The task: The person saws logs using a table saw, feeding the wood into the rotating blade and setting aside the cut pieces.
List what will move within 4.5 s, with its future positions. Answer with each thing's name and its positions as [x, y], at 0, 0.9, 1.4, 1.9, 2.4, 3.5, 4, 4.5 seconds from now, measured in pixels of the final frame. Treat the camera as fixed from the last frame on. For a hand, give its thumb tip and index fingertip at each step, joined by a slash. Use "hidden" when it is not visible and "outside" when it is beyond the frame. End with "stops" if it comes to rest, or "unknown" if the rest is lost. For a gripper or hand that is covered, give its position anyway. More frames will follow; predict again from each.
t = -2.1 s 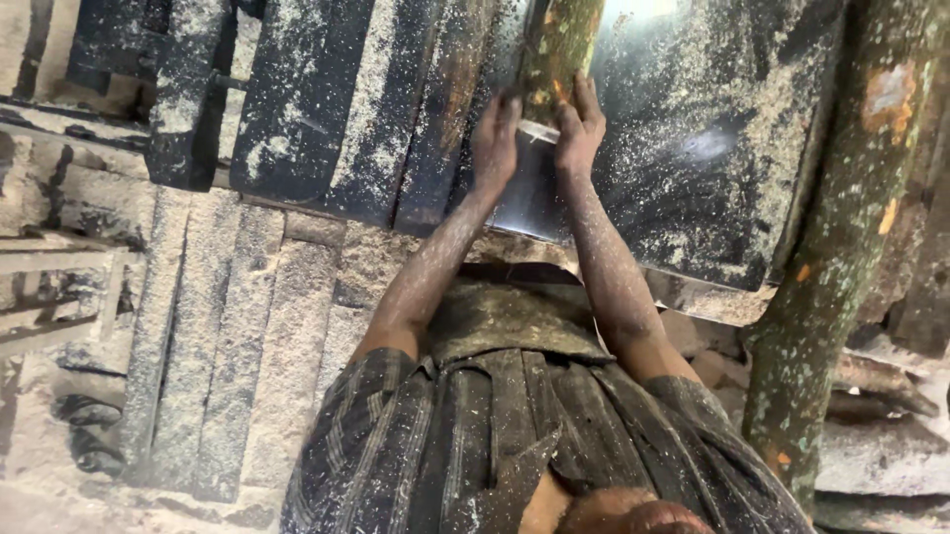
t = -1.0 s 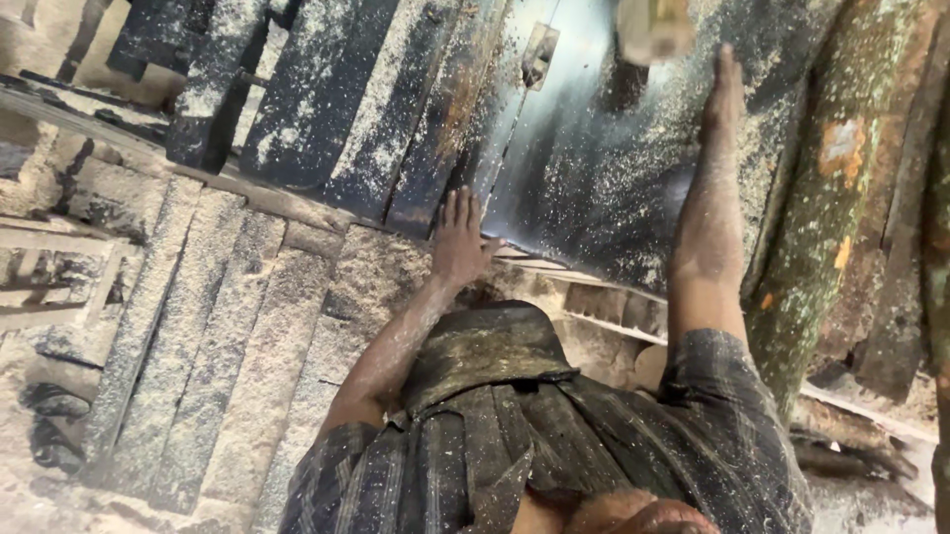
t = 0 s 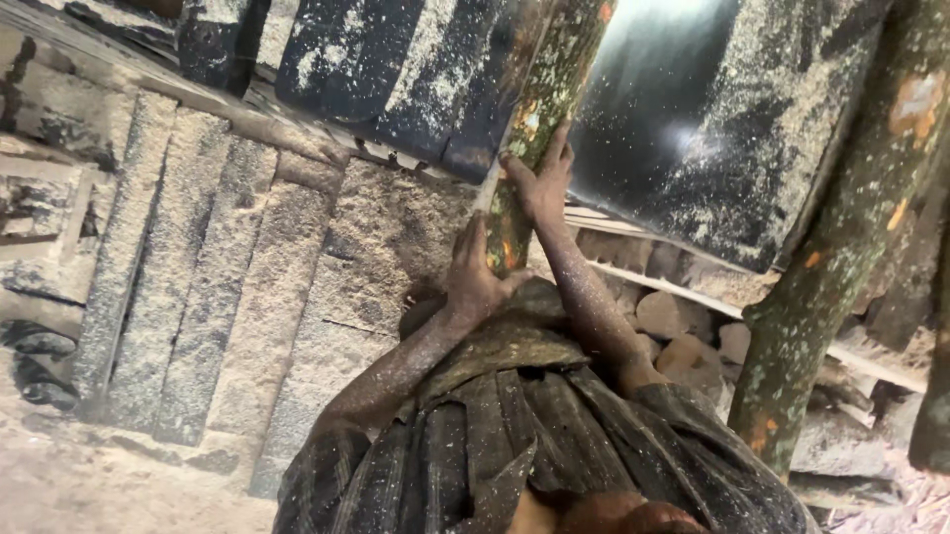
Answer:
slim mossy log with a sawn side: [545, 111] [567, 77] [584, 28] outside hidden hidden hidden hidden
long mossy log with orange patches and a knot: [839, 230] [839, 230] [839, 230] [812, 318] [758, 291] [579, 180] [543, 95] [588, 257]
left hand: [532, 272]/[478, 214] [537, 168]/[519, 150] outside/[545, 16] [619, 248]/[615, 229] [685, 363]/[696, 357] [359, 182]/[337, 135] [382, 102]/[371, 73] [417, 329]/[365, 250]
right hand: [506, 160]/[575, 118] [525, 195]/[532, 181] [567, 70]/[565, 56] [822, 366]/[776, 359] [720, 297]/[710, 286] [577, 144]/[581, 149] [606, 53]/[595, 57] [605, 235]/[587, 210]

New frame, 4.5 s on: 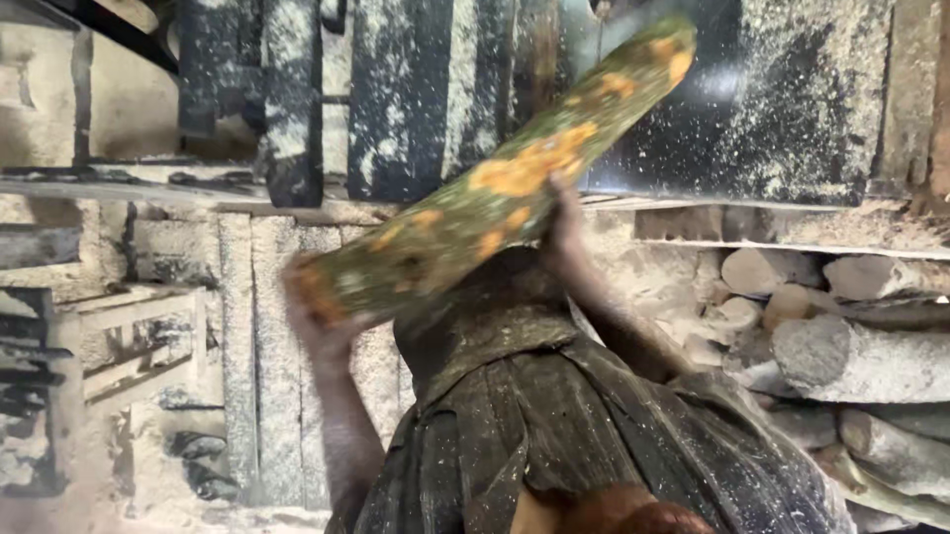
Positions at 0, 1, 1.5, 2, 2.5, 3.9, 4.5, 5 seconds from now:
long mossy log with orange patches and a knot: [497, 185] [507, 190] [499, 139] [498, 78] outside outside outside [574, 60]
left hand: [378, 309]/[314, 251] [525, 360]/[530, 328] [524, 325]/[522, 286] [522, 264]/[520, 233] [514, 149]/[512, 137] [443, 51]/[411, 27] [409, 89]/[364, 68] [532, 209]/[502, 139]
right hand: [556, 173]/[540, 158] [510, 347]/[556, 278] [512, 303]/[551, 236] [509, 247]/[544, 182] [505, 131]/[545, 68] outside outside [545, 140]/[610, 56]

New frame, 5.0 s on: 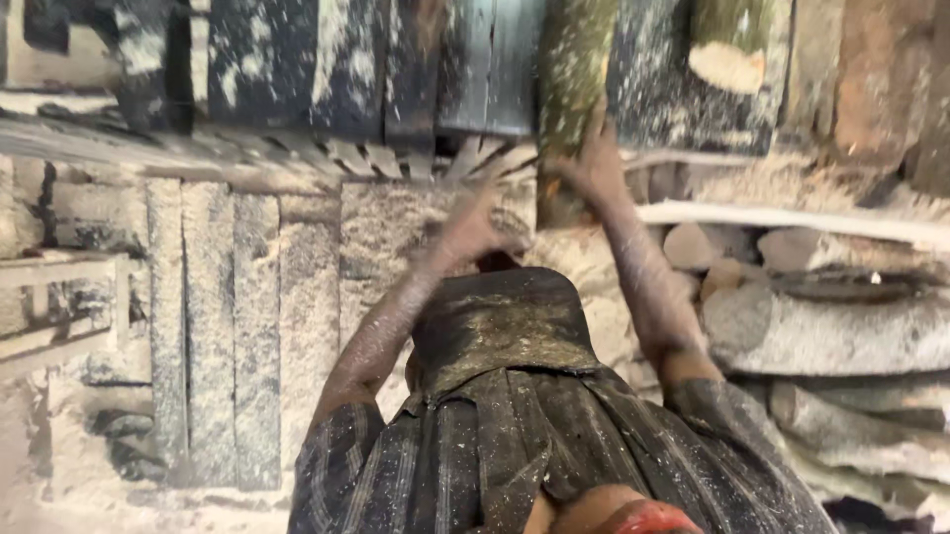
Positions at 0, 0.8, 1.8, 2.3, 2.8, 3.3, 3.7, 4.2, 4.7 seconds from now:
long mossy log with orange patches and a knot: [576, 96] [492, 149] [496, 23] outside outside [586, 21] [515, 172] [440, 160] [444, 116]
left hand: [527, 239]/[501, 166] [476, 337]/[453, 263] [487, 171]/[463, 115] [501, 62]/[486, 34] [409, 94]/[366, 58] [408, 140]/[361, 108] [470, 305]/[476, 292] [456, 349]/[415, 291] [450, 295]/[425, 252]
right hand: [542, 170]/[610, 98] [474, 311]/[522, 244] [489, 147]/[530, 76] [526, 9]/outside outside outside [475, 268]/[523, 198] [422, 255]/[461, 178] [444, 260]/[466, 172]

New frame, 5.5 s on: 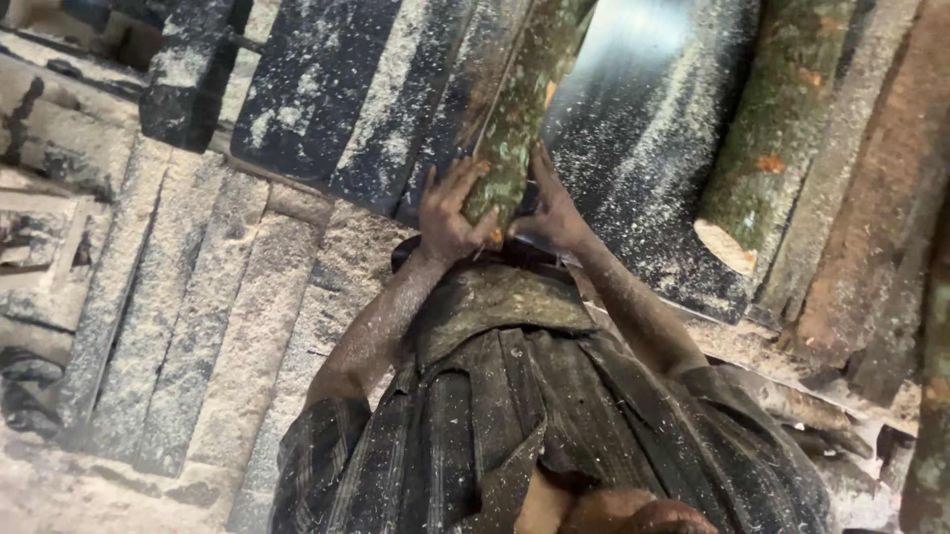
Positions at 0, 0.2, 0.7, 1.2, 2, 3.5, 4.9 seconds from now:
long mossy log with orange patches and a knot: [527, 104] [529, 99] [548, 26] hidden hidden hidden hidden
thick green log with a slanted cut end: [775, 131] [775, 131] [784, 150] [601, 251] [544, 200] [581, 93] hidden
left hand: [494, 205]/[481, 163] [498, 163]/[483, 128] [523, 46]/[502, 21] [532, 294]/[534, 274] [485, 364]/[488, 296] [529, 186]/[517, 162] [445, 118]/[420, 80]
right hand: [509, 231]/[539, 142] [583, 179]/[653, 109] [725, 182]/[789, 144] [551, 286]/[613, 251] [475, 307]/[550, 258] [547, 120]/[606, 87] unknown

